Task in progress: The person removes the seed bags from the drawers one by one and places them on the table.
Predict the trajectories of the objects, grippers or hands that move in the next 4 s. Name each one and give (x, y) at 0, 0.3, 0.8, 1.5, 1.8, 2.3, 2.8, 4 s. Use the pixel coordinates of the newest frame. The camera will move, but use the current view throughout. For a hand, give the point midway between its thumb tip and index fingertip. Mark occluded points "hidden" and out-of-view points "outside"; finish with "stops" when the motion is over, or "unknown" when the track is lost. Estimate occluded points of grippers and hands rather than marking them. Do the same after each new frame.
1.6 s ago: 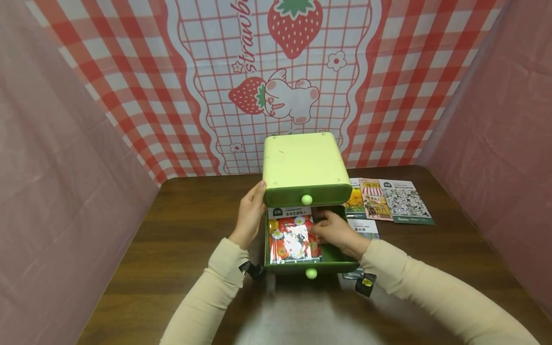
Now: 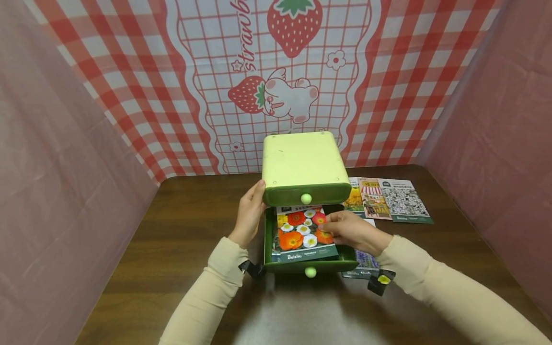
orange and white poppy seed packet: (304, 231) (314, 235) (334, 247) (380, 241) (393, 232) (400, 230) (398, 241) (398, 246)
right hand: (328, 228) (335, 230) (353, 238) (395, 233) (410, 229) (415, 231) (415, 242) (419, 248)

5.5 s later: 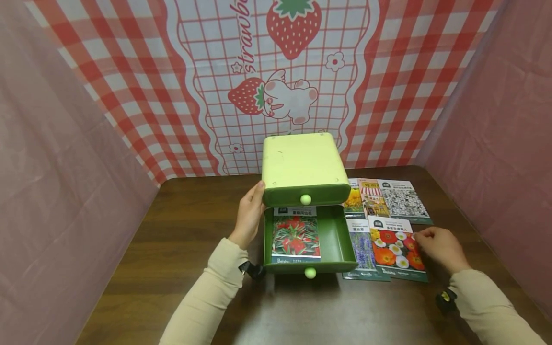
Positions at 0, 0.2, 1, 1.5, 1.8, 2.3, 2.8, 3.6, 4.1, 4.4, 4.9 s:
right hand: (420, 236) (416, 224) (342, 215) (314, 218) (311, 220) (310, 223) (309, 221) (313, 217) (314, 223) (316, 230) (318, 224)

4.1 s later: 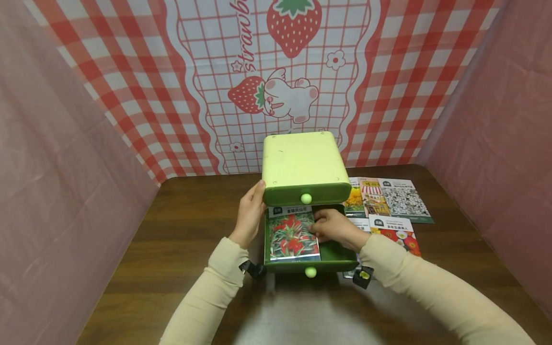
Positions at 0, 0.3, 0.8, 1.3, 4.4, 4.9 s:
red flower, green leaf seed packet: (293, 235) (292, 235) (298, 232) (306, 231) hidden (423, 249)
right hand: (315, 223) (317, 229) (318, 224) (329, 223) unknown

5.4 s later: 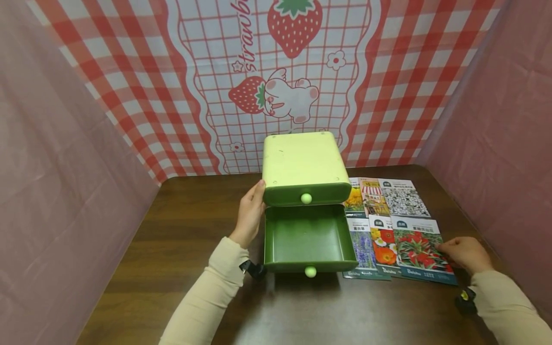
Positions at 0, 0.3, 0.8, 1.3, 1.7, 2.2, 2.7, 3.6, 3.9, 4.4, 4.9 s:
green drawer with round knob: (310, 240) (310, 240) (310, 240) (310, 240) (310, 240) (310, 240) (310, 240) (310, 241) (309, 238) (309, 230) (307, 223)

